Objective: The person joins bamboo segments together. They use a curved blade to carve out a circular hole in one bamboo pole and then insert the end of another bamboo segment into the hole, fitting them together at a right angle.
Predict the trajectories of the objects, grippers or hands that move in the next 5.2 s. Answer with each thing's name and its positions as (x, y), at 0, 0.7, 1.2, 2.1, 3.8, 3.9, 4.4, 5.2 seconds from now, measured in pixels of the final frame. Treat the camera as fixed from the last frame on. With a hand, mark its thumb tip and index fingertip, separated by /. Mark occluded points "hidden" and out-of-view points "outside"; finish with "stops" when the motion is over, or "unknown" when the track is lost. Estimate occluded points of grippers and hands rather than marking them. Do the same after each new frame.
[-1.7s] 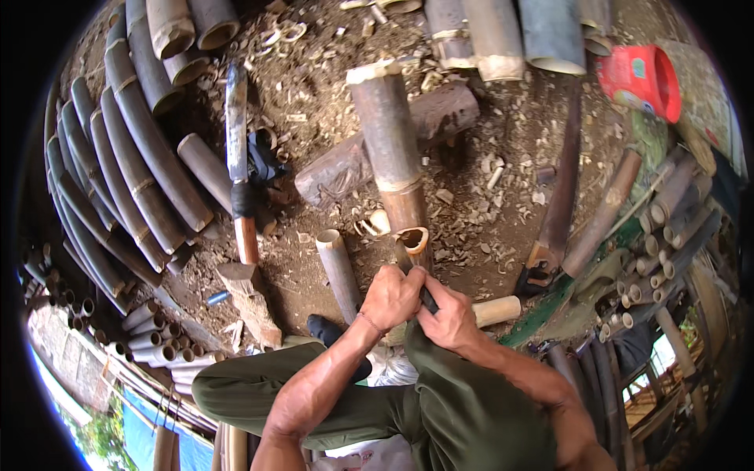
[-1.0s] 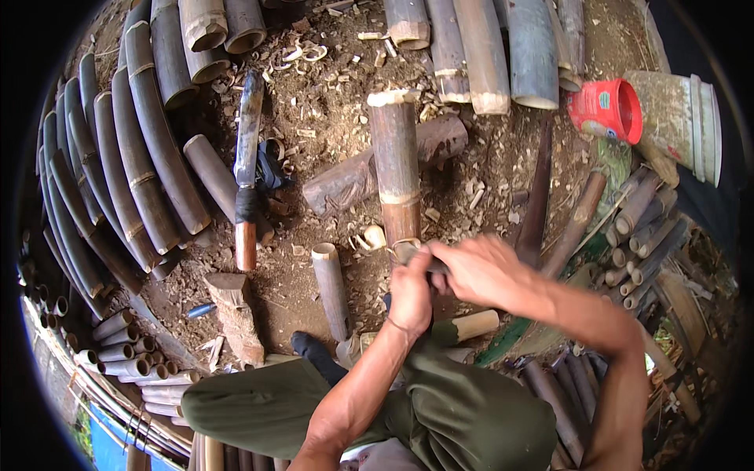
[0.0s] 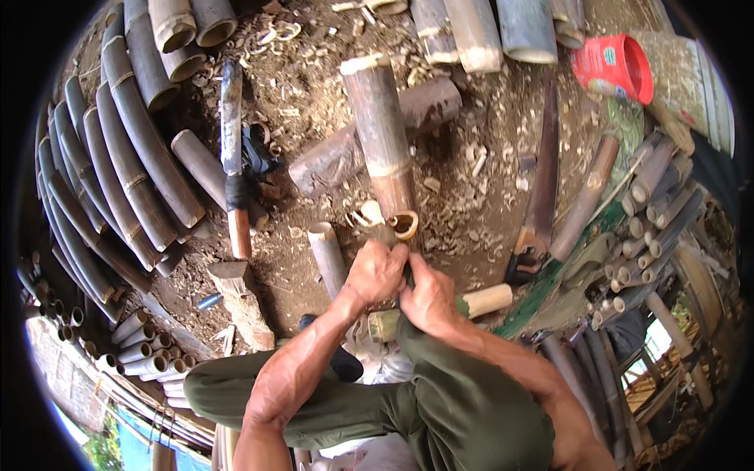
curved carving knife with dark handle: (406, 268) (444, 177) (382, 285) (392, 247) (375, 284) (383, 287) (374, 271) (347, 263)
left hand: (405, 254)/(398, 270) (383, 220)/(427, 225) (387, 315)/(374, 298) (364, 268)/(357, 260) (342, 307)/(347, 285) (351, 314)/(354, 289) (375, 299)/(363, 282) (329, 274)/(325, 265)
right hand: (407, 278)/(410, 258) (430, 219)/(437, 213) (379, 264)/(377, 280) (411, 224)/(395, 225) (391, 265)/(377, 266) (394, 266)/(382, 267) (374, 262)/(372, 265) (388, 256)/(368, 251)

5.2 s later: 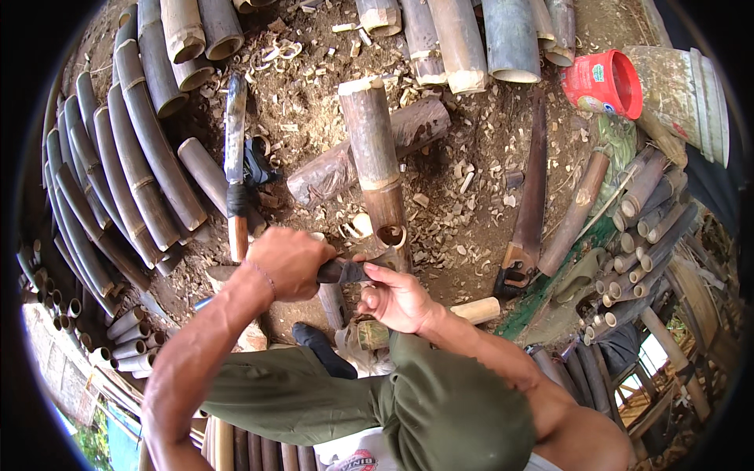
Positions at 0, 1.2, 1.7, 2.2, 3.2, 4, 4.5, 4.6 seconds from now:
curved carving knife with dark handle: (336, 272) (345, 185) (435, 275) (422, 253) (441, 258) (433, 278) (415, 302) (430, 286)
left hand: (318, 281)/(315, 273) (378, 229)/(372, 216) (417, 326)/(393, 291) (409, 236)/(427, 229) (421, 245)/(445, 236) (421, 256)/(440, 251) (409, 269)/(426, 265) (416, 263)/(437, 257)
right hand: (374, 267)/(356, 261) (409, 231)/(397, 232) (423, 288)/(419, 269) (438, 264)/(430, 246) (454, 267)/(456, 257) (448, 291)/(444, 263) (428, 311)/(422, 279) (440, 301)/(438, 273)

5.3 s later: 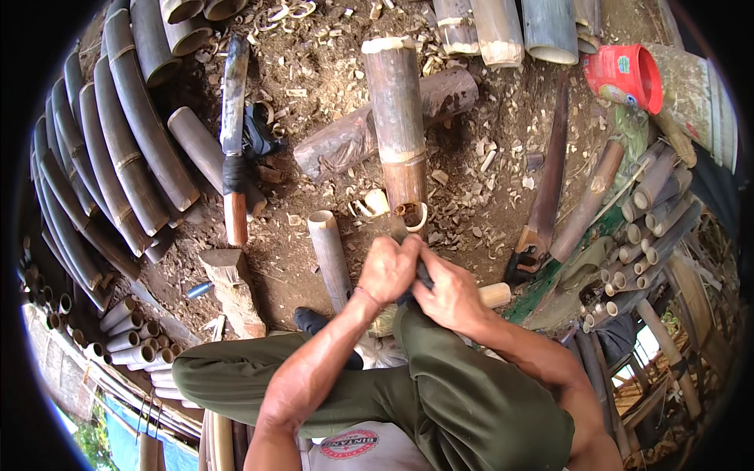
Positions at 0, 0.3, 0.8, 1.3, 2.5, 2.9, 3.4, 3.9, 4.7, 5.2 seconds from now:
curved carving knife with dark handle: (421, 272) (446, 237) (453, 254) (358, 261) (352, 255) (414, 281) (367, 272) (373, 280) (377, 269) (367, 154)
left hand: (422, 244)/(422, 252) (433, 220)/(455, 219) (454, 299)/(449, 263) (343, 288)/(335, 265) (316, 266)/(321, 252) (415, 310)/(404, 295) (323, 285)/(332, 273) (333, 294)/(340, 280) (381, 292)/(371, 265) (400, 205)/(389, 197)
right hand: (418, 280)/(422, 246) (461, 247)/(458, 230) (442, 252)/(451, 247) (367, 239)/(353, 254) (392, 246)/(368, 245) (413, 258)/(410, 268) (389, 257)/(368, 256) (397, 265)/(379, 263) (375, 259)/(375, 256) (435, 208)/(425, 212)

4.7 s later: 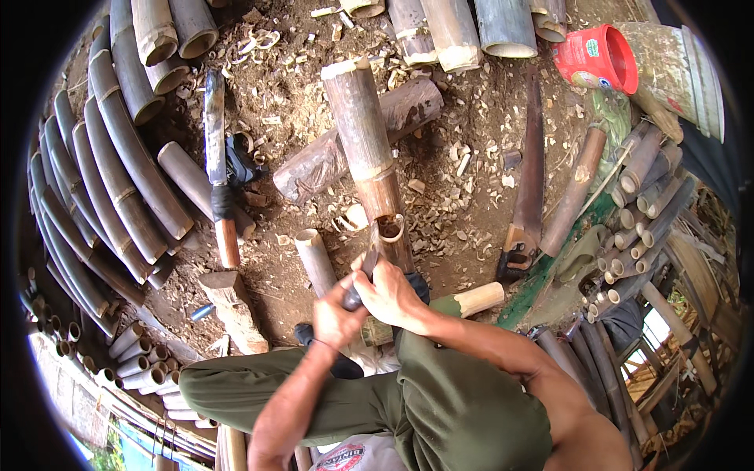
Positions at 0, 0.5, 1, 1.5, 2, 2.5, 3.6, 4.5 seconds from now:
curved carving knife with dark handle: (363, 280) (337, 173) (445, 255) (425, 254) (393, 281) (431, 254) (402, 245) (468, 195)
short grey bamboo tube: (317, 264) (317, 264) (317, 264) (317, 264) (317, 264) (317, 264) (317, 264) (331, 288)
left hand: (370, 301)/(358, 277) (369, 219)/(358, 213) (440, 329)/(418, 282) (418, 248)/(439, 257) (388, 267)/(379, 272) (419, 242)/(442, 228) (414, 228)/(434, 245) (345, 274)/(320, 248)
right hand: (359, 271)/(360, 268) (408, 218)/(396, 222) (438, 278)/(433, 242) (450, 267)/(442, 257) (379, 290)/(384, 266) (456, 266)/(446, 246) (443, 245)/(431, 225) (467, 198)/(468, 168)

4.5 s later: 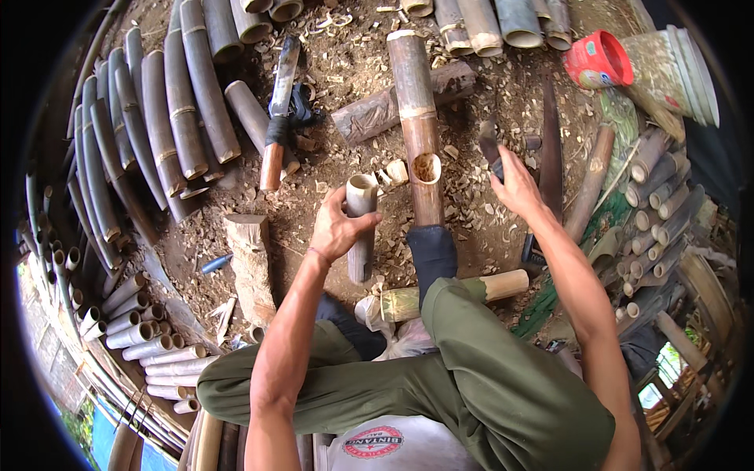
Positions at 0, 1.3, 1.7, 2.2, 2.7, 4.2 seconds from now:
curved carving knife with dark handle: (494, 158) (529, 295) (529, 295) (529, 295) (529, 295) (437, 109)
short grey bamboo tube: (360, 227) (462, 197) (463, 210) (464, 223) (310, 206) (311, 240)
green and tan bamboo mallet: (462, 293) (592, 275) (494, 253) (566, 256) (503, 301) (487, 256)
left hand: (375, 223)/(354, 200) (474, 208)/(478, 152) (464, 201)/(477, 162) (465, 230)/(478, 183) (383, 105)/(357, 82) (450, 169)/(470, 174)
right hand: (492, 175)/(493, 147) (524, 348)/(576, 281) (487, 318)/(529, 251) (532, 313)/(545, 260) (510, 315)/(510, 286) (478, 189)/(469, 170)

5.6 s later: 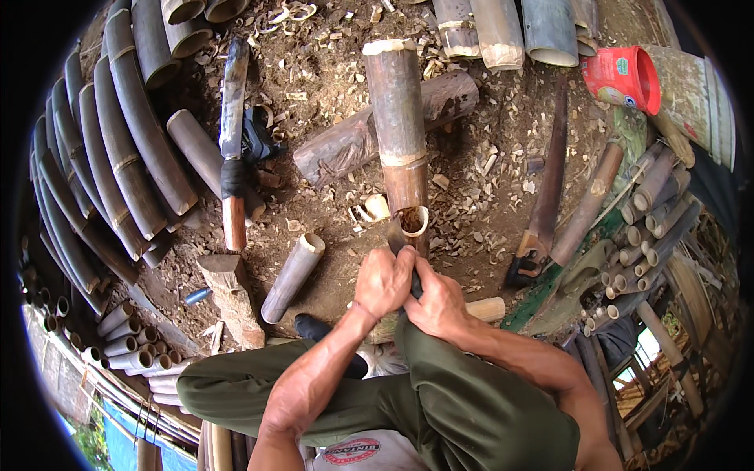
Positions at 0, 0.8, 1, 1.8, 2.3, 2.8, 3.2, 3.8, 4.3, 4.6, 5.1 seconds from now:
curved carving knife with dark handle: (413, 278) (455, 208) (457, 242) (412, 230) (365, 279) (368, 284) (430, 271) (363, 279) (470, 280) (476, 261) (451, 266)
left hand: (411, 253)/(407, 263) (397, 234)/(446, 234) (457, 336)/(441, 277) (360, 226)/(353, 226) (324, 304)/(332, 273) (322, 307)/(333, 280) (426, 324)/(407, 291) (321, 299)/(325, 277) (465, 324)/(452, 280) (480, 281)/(487, 262) (437, 246)/(456, 272)
right hand: (403, 292)/(411, 255) (438, 228)/(446, 224) (449, 259)/(456, 264) (435, 218)/(408, 220) (393, 264)/(374, 266) (390, 267)/(372, 267) (423, 264)/(419, 268) (396, 269)/(374, 266) (446, 289)/(448, 281) (491, 276)/(481, 241) (456, 275)/(443, 259)

